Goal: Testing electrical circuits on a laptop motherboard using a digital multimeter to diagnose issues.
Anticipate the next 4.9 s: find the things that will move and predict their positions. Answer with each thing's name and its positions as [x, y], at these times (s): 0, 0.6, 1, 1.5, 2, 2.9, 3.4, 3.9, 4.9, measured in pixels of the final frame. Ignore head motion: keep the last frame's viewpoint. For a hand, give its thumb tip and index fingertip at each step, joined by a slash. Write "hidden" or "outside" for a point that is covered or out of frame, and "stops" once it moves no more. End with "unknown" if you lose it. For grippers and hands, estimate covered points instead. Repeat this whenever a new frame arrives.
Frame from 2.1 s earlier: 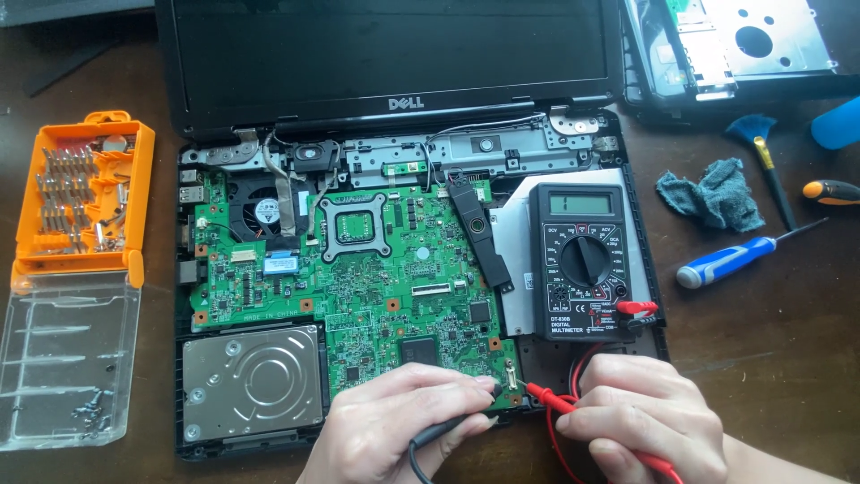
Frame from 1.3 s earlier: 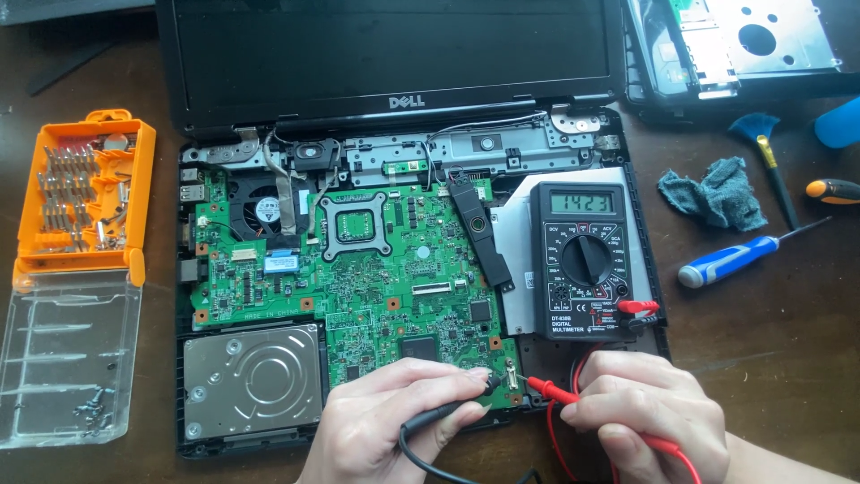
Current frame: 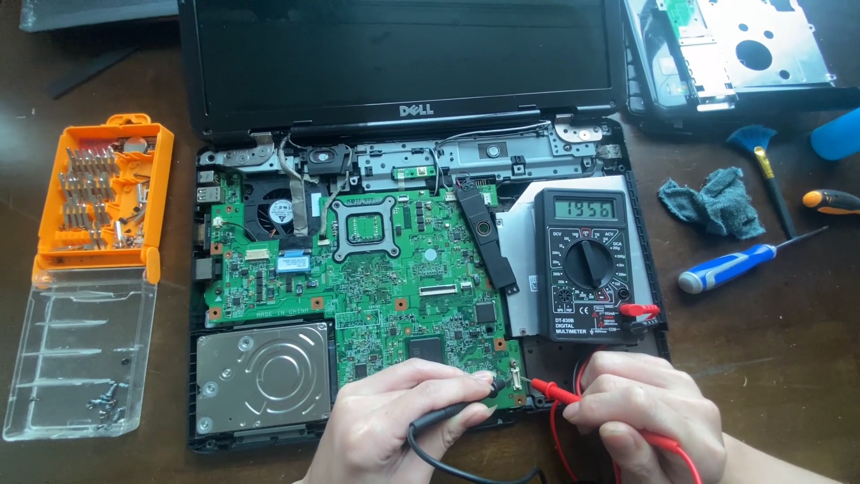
red multimeter probe: [559, 394] [559, 393] [558, 393] [556, 393] [514, 396] [485, 349] stops
black multimeter probe: [460, 406] [460, 406] [460, 406] [458, 405] [451, 391] [444, 364] stops
right hand: [609, 427]/[568, 415] [610, 426]/[570, 416] [610, 428]/[570, 414] [614, 434]/[575, 417] [541, 437]/[534, 411] [503, 398]/[499, 362] [506, 381]/[498, 349] [507, 387]/[501, 351] [512, 391]/[505, 356]

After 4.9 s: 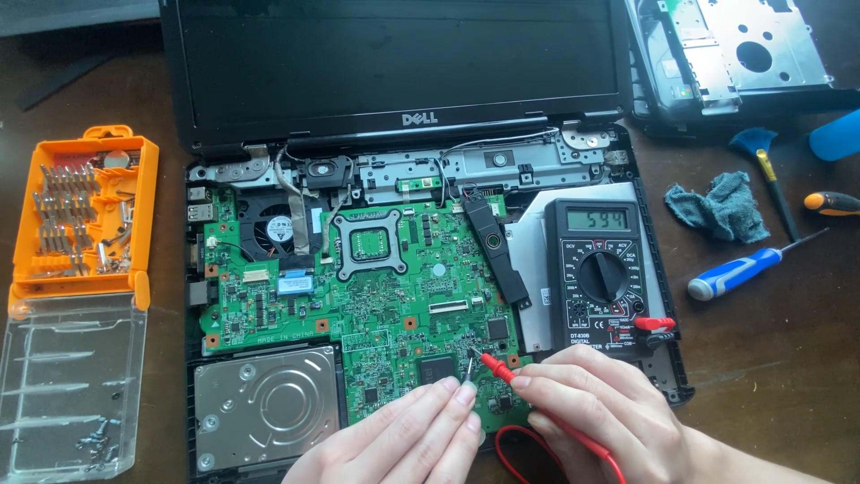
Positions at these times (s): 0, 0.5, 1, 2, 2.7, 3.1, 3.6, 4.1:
red multimeter probe: [505, 374] [504, 374] [504, 373] [505, 373] [502, 372] [474, 381] stops
black multimeter probe: [464, 384] [463, 385] [463, 384] [463, 385] [456, 383] [413, 377] stops
left hand: [458, 430]/[473, 413] [460, 427]/[471, 412] [458, 423]/[472, 413] [465, 421]/[467, 413] [460, 418]/[456, 411] [418, 419]/[409, 402] [408, 425]/[412, 395] [400, 428]/[414, 400]
right hand: [533, 418]/[524, 381] [531, 419]/[522, 382] [531, 419]/[522, 382] [531, 421]/[522, 383] [529, 420]/[520, 383] [500, 431]/[479, 397] [501, 424]/[480, 391] [499, 426]/[483, 387]

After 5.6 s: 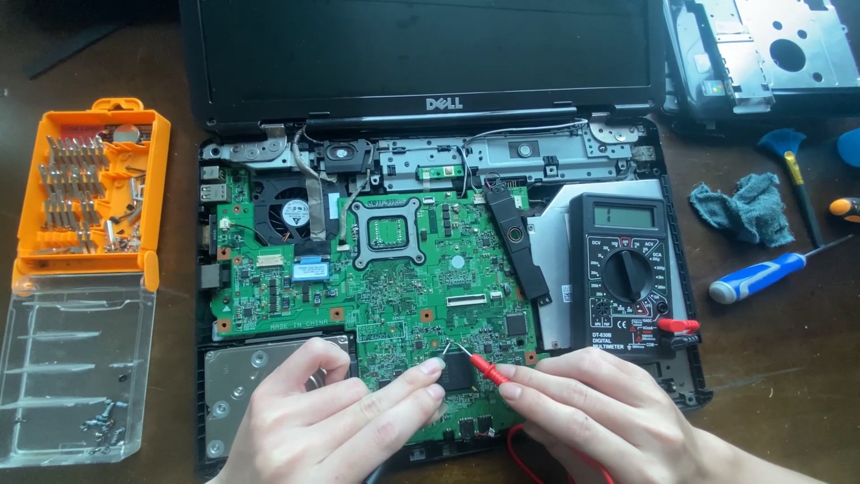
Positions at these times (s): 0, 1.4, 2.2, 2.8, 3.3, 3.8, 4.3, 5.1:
red multimeter probe: [494, 375] [494, 375] [497, 378] [531, 372] stops
black multimeter probe: [425, 384] [423, 387] [428, 386] [469, 379] [471, 374] stops
left hand: [420, 411]/[434, 387] [435, 434]/[441, 385] [420, 418]/[437, 392] [456, 438]/[480, 405] [450, 417]/[482, 390] [454, 416]/[482, 386] [453, 415]/[477, 384] [468, 406]/[477, 380]
right hand: [522, 428]/[508, 390] [526, 422]/[505, 384] [524, 426]/[507, 390] [551, 409]/[543, 385] [555, 417]/[542, 385] stops

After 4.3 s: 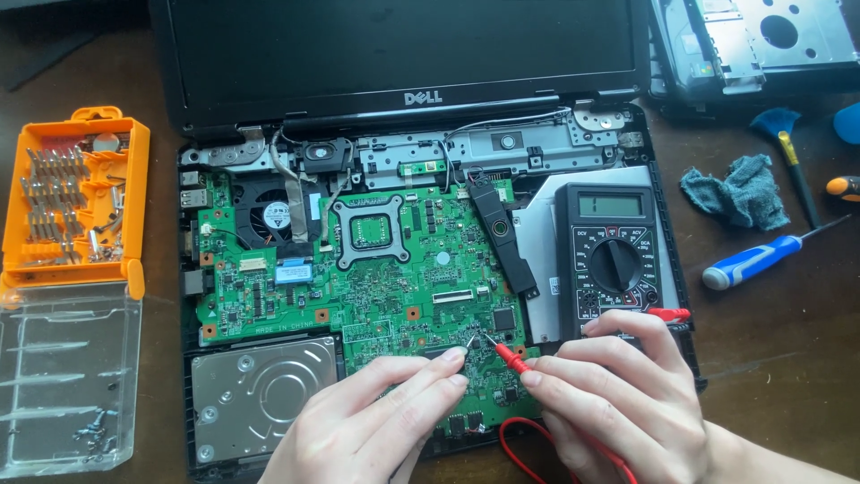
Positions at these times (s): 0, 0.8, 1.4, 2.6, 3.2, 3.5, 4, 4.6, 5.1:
left hand: [437, 412]/[461, 380] [452, 403]/[460, 376] [453, 403]/[457, 376] [451, 382]/[443, 366] [454, 372]/[432, 367] [455, 371]/[433, 365] [460, 397]/[463, 385] [447, 397]/[459, 390] [456, 393]/[457, 386]
right hand: [544, 417]/[527, 380] [543, 412]/[527, 380] [545, 409]/[530, 380] [538, 429]/[521, 387] [551, 410]/[528, 368] [551, 412]/[529, 370] [553, 409]/[530, 367] [562, 401]/[535, 367] [561, 397]/[535, 367]

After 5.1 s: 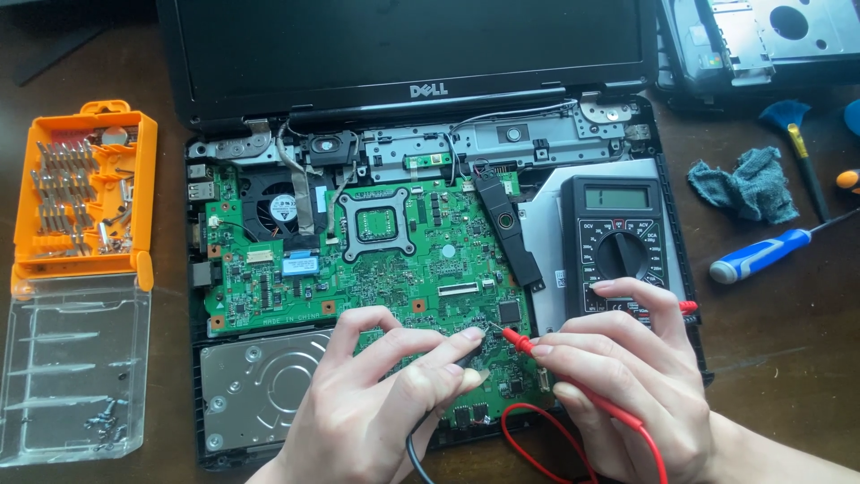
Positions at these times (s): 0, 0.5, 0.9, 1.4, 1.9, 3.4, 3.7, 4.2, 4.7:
red multimeter probe: [527, 347] [520, 340] [519, 343] [499, 333] [498, 335] [499, 335] [500, 334] [499, 333] [511, 334]
black multimeter probe: [460, 364] [434, 346] [436, 346] [423, 341] stops
left hand: [461, 383]/[463, 376] [448, 354]/[427, 360] [447, 350]/[422, 366] [432, 349]/[421, 350] [428, 357]/[434, 350] [436, 350]/[426, 347] stops
right hand: [567, 387]/[540, 357] [555, 390]/[535, 349] [554, 390]/[532, 351] [521, 380]/[501, 344] [517, 381]/[502, 348] [521, 386]/[505, 342] [519, 386]/[505, 341] [520, 386]/[503, 341] [532, 387]/[512, 347]

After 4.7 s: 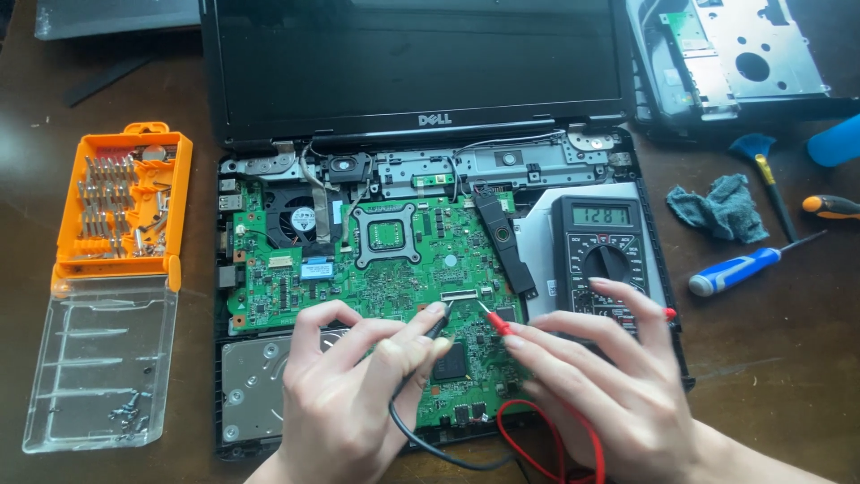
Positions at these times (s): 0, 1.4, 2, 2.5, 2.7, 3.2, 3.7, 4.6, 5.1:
red multimeter probe: [505, 331] [551, 348] [534, 363] stops
black multimeter probe: [431, 333] [502, 367] [501, 369] [503, 376] [504, 375] [501, 370] [501, 370] [495, 368] [482, 356]
left hand: [441, 341]/[428, 344] [519, 378]/[494, 380] [515, 377]/[497, 374] [524, 388]/[499, 385] [523, 385]/[496, 386] [523, 380]/[493, 384] [522, 378]/[493, 382] [517, 380]/[489, 380] [493, 364]/[485, 361]
right hand: [524, 378]/[507, 342] [568, 381]/[549, 358] [530, 405]/[530, 384] [538, 407]/[534, 391] [542, 409]/[534, 391] [531, 408]/[529, 379] stops

